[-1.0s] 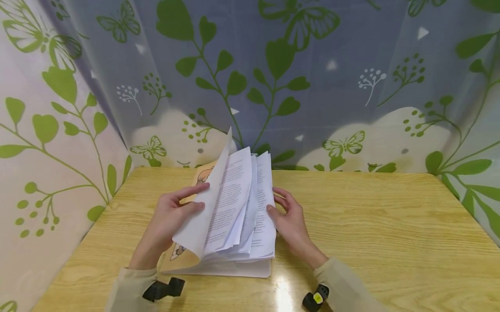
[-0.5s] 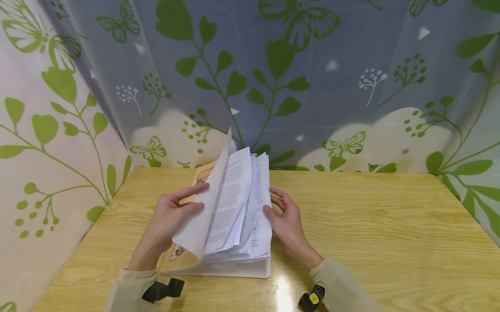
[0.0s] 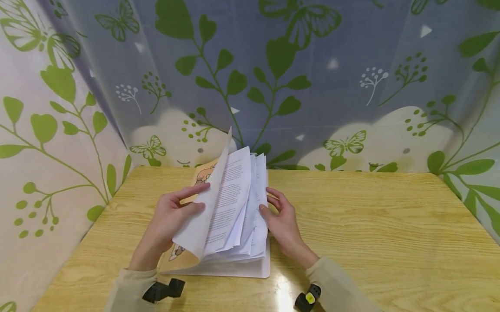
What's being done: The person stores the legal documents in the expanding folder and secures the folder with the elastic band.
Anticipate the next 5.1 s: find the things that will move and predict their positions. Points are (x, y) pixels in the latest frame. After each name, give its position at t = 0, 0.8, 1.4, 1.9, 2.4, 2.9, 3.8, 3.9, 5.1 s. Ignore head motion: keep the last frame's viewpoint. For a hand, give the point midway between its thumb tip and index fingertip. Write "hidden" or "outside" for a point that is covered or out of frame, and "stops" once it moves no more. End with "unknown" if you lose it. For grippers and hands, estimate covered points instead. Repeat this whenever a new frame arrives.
orange capybara expanding folder: (205, 212) (207, 212) (209, 213) (206, 213) (208, 212) (211, 214) (219, 215) (220, 215) (227, 220)
stack of white printed documents: (241, 206) (238, 206) (238, 208) (237, 208) (237, 207) (238, 212) (249, 223) stops
left hand: (208, 193) (211, 194) (212, 194) (209, 193) (212, 194) (216, 196) (239, 209) (241, 210) (262, 225)
right hand: (263, 195) (260, 194) (260, 194) (263, 201) (259, 200) (259, 205) (292, 202) (293, 202) (289, 208)

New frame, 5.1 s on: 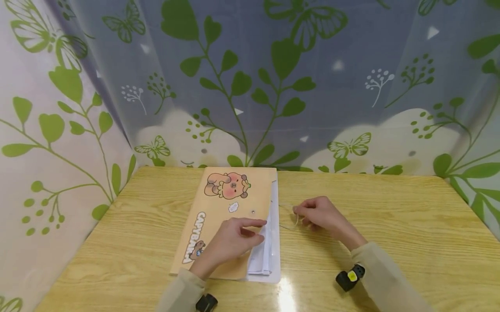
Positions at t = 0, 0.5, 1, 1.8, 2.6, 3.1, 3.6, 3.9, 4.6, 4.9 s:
thin white elastic band: (295, 218) (289, 213) (285, 211) (275, 214) (262, 213) (257, 212) stops
left hand: (265, 227) (266, 229) (268, 233) (249, 236) stops
right hand: (292, 209) (287, 204) (282, 203) (271, 205) (261, 208) (257, 209) stops

